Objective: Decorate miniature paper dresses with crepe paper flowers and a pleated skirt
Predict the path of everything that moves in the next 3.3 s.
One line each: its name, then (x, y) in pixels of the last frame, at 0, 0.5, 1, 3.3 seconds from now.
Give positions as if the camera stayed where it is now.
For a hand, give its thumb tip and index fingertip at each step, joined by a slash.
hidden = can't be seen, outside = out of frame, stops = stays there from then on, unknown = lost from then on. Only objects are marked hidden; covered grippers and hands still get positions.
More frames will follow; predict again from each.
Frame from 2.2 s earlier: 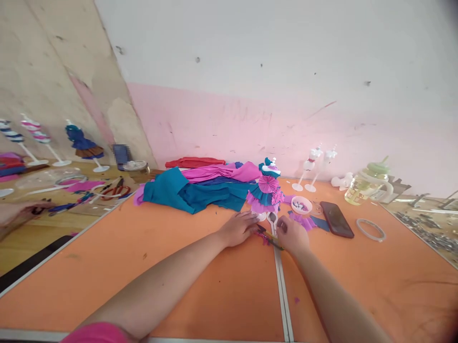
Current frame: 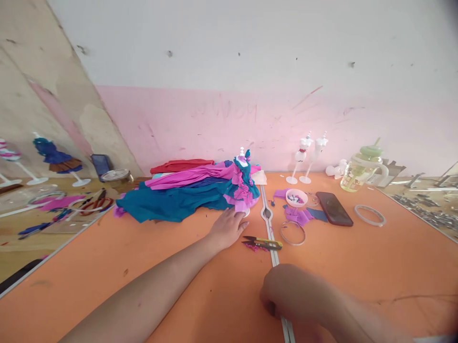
left hand: (247, 222)/(247, 215) (247, 221)/(249, 212) (249, 225)/(248, 219) (243, 204)/(241, 204)

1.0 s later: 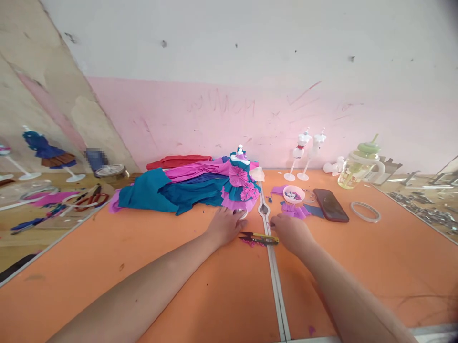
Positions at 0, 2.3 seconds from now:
left hand: (246, 220)/(245, 214) (241, 199)/(239, 200)

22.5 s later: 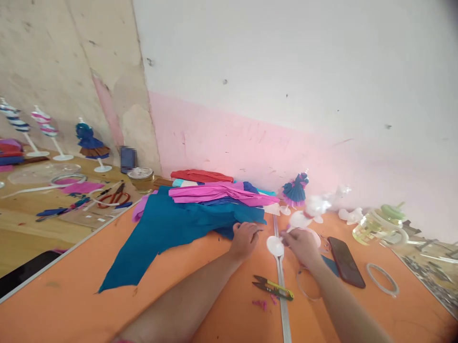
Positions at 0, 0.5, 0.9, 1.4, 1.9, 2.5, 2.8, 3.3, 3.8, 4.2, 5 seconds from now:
white mini mannequin with red waistband: (303, 217) (269, 227) (276, 226) stops
yellow and black thread snips: (274, 289) (274, 289) (274, 289) (273, 289) (296, 280) (293, 278) (295, 282) (298, 285) (298, 285) (293, 279) (295, 278)
left hand: (258, 232)/(264, 232) (272, 243)/(273, 228) (260, 270)/(266, 264) (264, 269)/(272, 265) (263, 265)/(268, 262) (256, 266)/(263, 260) stops
right hand: (284, 230)/(286, 243) (261, 250)/(261, 260) (266, 246)/(267, 254) (273, 294)/(275, 290) (294, 281)/(295, 277) (290, 277)/(284, 278) (296, 267)/(292, 269) (317, 241)/(312, 236) unknown

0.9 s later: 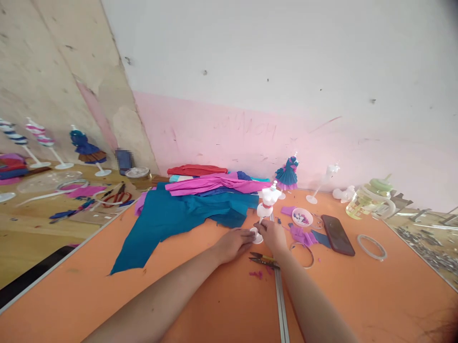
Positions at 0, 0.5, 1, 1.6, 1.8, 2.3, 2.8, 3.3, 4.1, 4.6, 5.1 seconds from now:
yellow and black thread snips: (265, 260) (264, 260) (286, 252) (282, 250) (286, 254) (289, 256) (289, 256) (284, 252) stops
right hand: (258, 226)/(260, 233) (265, 265)/(268, 262) (285, 254)/(286, 251) (281, 250)/(276, 252) (288, 242)/(285, 245) (307, 218)/(303, 215) unknown

